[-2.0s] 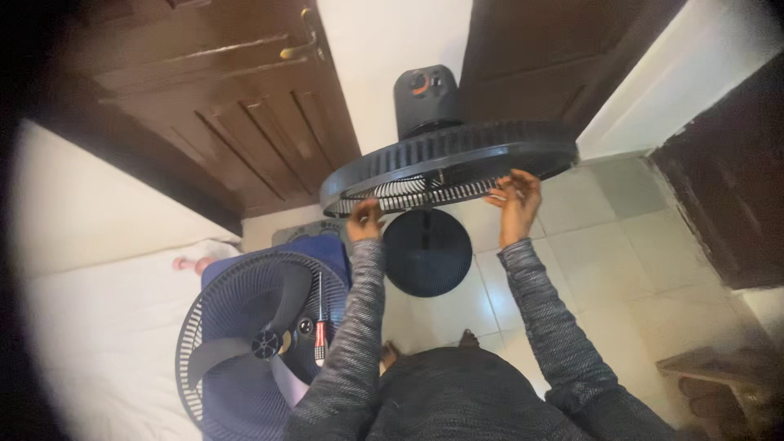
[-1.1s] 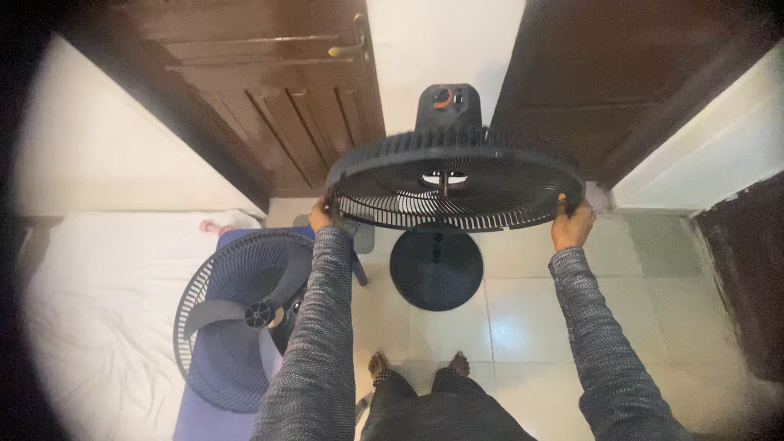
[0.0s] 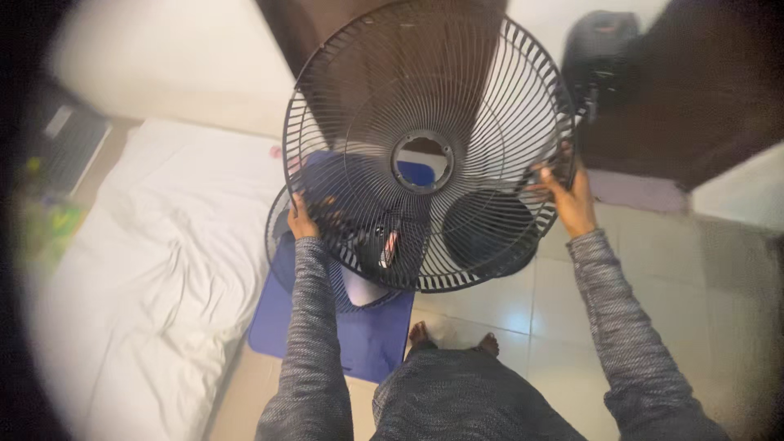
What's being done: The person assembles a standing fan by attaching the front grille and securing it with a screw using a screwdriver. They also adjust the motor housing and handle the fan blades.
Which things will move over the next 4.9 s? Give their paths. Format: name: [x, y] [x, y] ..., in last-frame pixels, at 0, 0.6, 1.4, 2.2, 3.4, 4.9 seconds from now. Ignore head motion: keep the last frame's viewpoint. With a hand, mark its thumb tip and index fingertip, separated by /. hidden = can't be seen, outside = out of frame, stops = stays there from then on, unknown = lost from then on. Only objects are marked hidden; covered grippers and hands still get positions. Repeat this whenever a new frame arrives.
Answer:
black rear fan grille with open center hole: [423, 162] [338, 221] [346, 221] [363, 215] stops
black fan motor housing with orange dial marking: [600, 59] [600, 59] [600, 59] [600, 59] [599, 85] [590, 97]
left hand: [295, 195]/[305, 192] [262, 277]/[251, 272] [281, 269]/[263, 260] [374, 197]/[372, 195] [613, 61]/[574, 53] [602, 66]/[583, 63]
right hand: [544, 172]/[556, 147] [428, 211]/[429, 191] [427, 209]/[436, 195] [489, 171]/[484, 170] [633, 116]/[625, 126] [633, 121]/[640, 110]

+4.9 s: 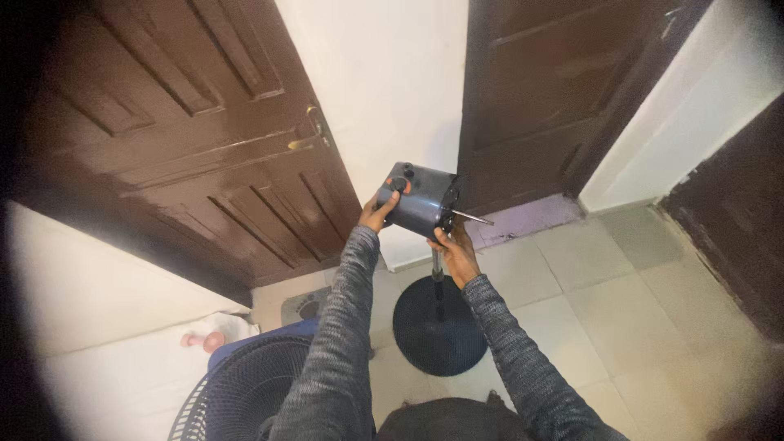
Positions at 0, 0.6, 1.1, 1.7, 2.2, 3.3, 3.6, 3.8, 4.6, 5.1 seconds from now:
black fan motor housing with orange dial marking: [420, 198] [409, 213] [421, 228] [438, 221] [438, 218] [437, 208] stops
small black control knob: [398, 185] [398, 185] [398, 185] [398, 185] [398, 185] [456, 213] [452, 215] stops
left hand: [396, 196]/[389, 190] [365, 209]/[359, 203] [402, 251]/[384, 241] [407, 230]/[403, 222] [418, 231]/[404, 224] [436, 221]/[434, 208] [434, 222]/[431, 211] stops
right hand: [439, 233]/[445, 214] [456, 211]/[438, 222] [465, 189]/[445, 194] [481, 207]/[472, 202] [471, 215]/[459, 210] [445, 219]/[456, 207] [441, 223]/[456, 209] [440, 221]/[451, 205] [440, 222]/[450, 203] [439, 218]/[445, 201]

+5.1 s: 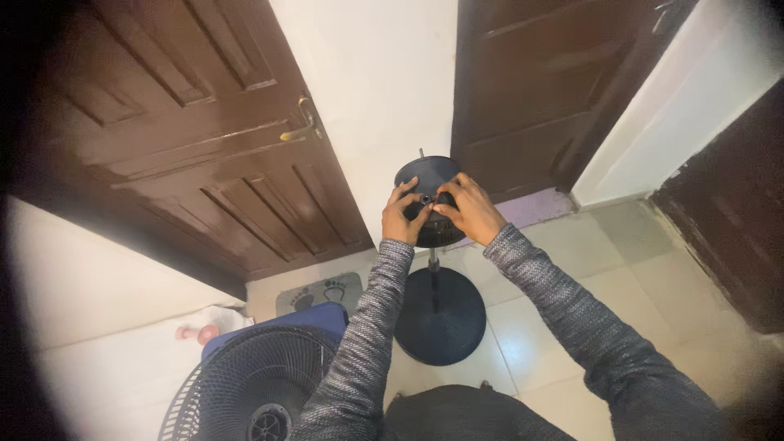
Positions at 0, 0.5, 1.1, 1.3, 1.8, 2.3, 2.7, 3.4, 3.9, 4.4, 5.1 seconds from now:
black fan motor housing with orange dial marking: [430, 200] [431, 200] [431, 202] [428, 204] [436, 195] [436, 195] [436, 195] [436, 195] [444, 193] [448, 203] [446, 199]
small black control knob: [445, 200] [443, 199] [443, 192] [436, 211] [317, 326] [285, 370] [294, 370] hidden hidden hidden hidden
left hand: [430, 208]/[424, 199] [429, 208]/[423, 199] [430, 209]/[423, 199] [423, 214]/[415, 195] [341, 321]/[342, 317] [312, 367]/[312, 365] [321, 375]/[317, 369] [370, 282]/[368, 277] [409, 200]/[413, 205] [419, 216]/[408, 224] [400, 175]/[412, 185]
right hand: [435, 206]/[442, 191] [433, 208]/[442, 191] [447, 187]/[441, 184] [456, 204]/[442, 203] [345, 313]/[345, 312] [323, 355]/[321, 355] [331, 364]/[323, 358] [411, 269]/[404, 268] [489, 191]/[466, 194] [496, 183]/[474, 187] [430, 236]/[434, 229]

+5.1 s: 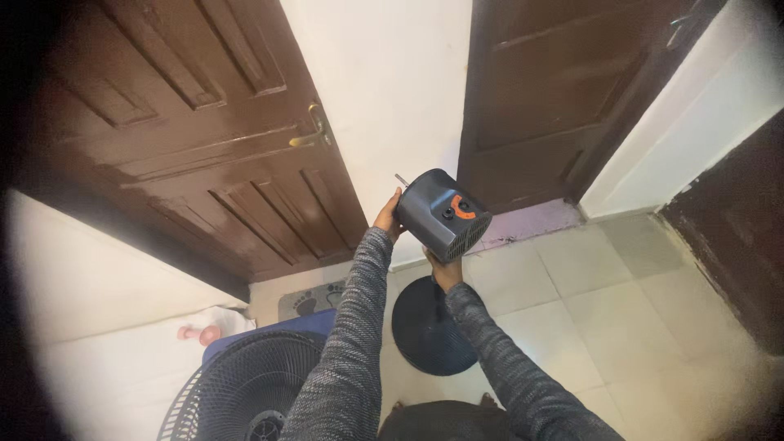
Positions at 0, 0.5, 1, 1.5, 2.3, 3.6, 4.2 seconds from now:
black fan motor housing with orange dial marking: [443, 214] [451, 208] [437, 193] [429, 206] [421, 208] [428, 200] [423, 202]
left hand: [396, 188]/[410, 196] [396, 209]/[406, 205] [410, 232]/[409, 216] [418, 256]/[414, 239] [414, 249]/[423, 252] [433, 241]/[441, 242] [432, 242]/[440, 240]
right hand: [426, 251]/[431, 243] [447, 238]/[442, 231] [457, 212]/[450, 205] [452, 217]/[438, 217] [428, 246]/[424, 250] [433, 238]/[432, 224] [441, 244]/[440, 229]

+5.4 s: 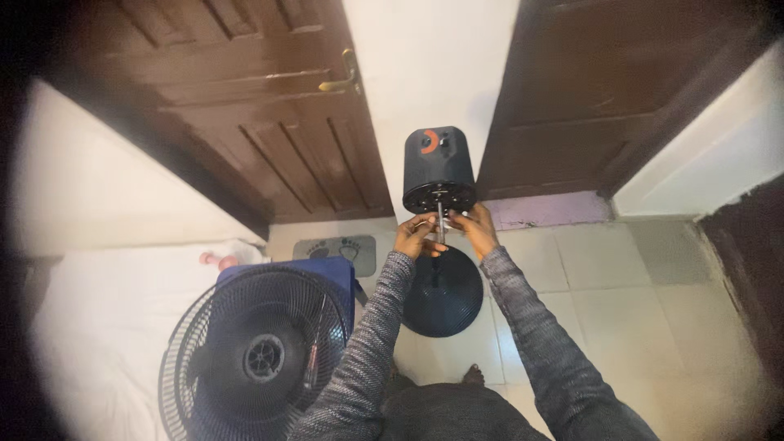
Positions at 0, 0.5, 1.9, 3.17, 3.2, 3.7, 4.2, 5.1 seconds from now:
black rear fan grille with open center hole: [262, 358] [262, 358] [262, 358] [255, 356] [256, 357] [260, 359] [233, 377] [254, 341]
left hand: [432, 218]/[439, 216] [335, 310]/[338, 306] [293, 354]/[291, 348] [225, 437]/outside [224, 440]/outside outside outside [212, 429]/[199, 438]
right hand: [453, 215]/[453, 204] [375, 297]/[372, 292] [300, 325]/[294, 314] [338, 298]/[337, 279] [338, 297]/[338, 278] [341, 290]/[339, 285] [317, 330]/[314, 326] [324, 302]/[335, 292]

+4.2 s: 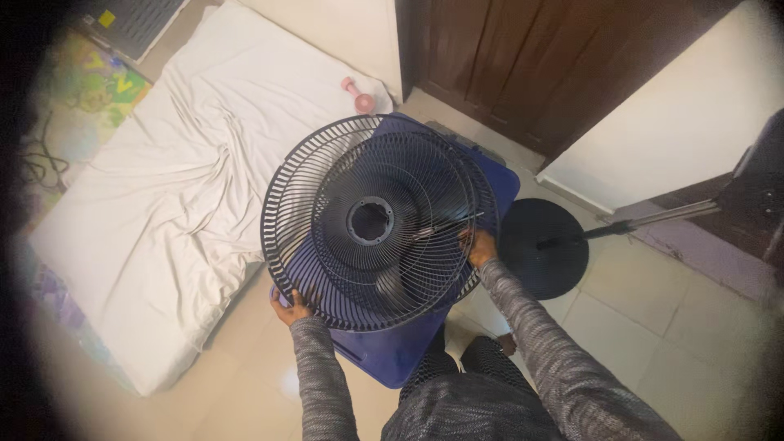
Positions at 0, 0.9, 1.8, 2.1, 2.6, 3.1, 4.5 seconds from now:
black rear fan grille with open center hole: [370, 220] [416, 206] [407, 217] [408, 218] [448, 167] [609, 133] [703, 211]
left hand: [295, 290]/[278, 288] [335, 252]/[317, 251] [339, 257]/[316, 258] [338, 261]/[326, 258] [357, 224]/[336, 209] [444, 165]/[425, 141] [561, 191]/[556, 162]
right hand: [463, 233]/[460, 227] [509, 218]/[511, 213] [494, 231]/[503, 228] [491, 228]/[505, 217] [546, 222]/[558, 206] [689, 258]/[729, 250] [706, 321]/[763, 317]

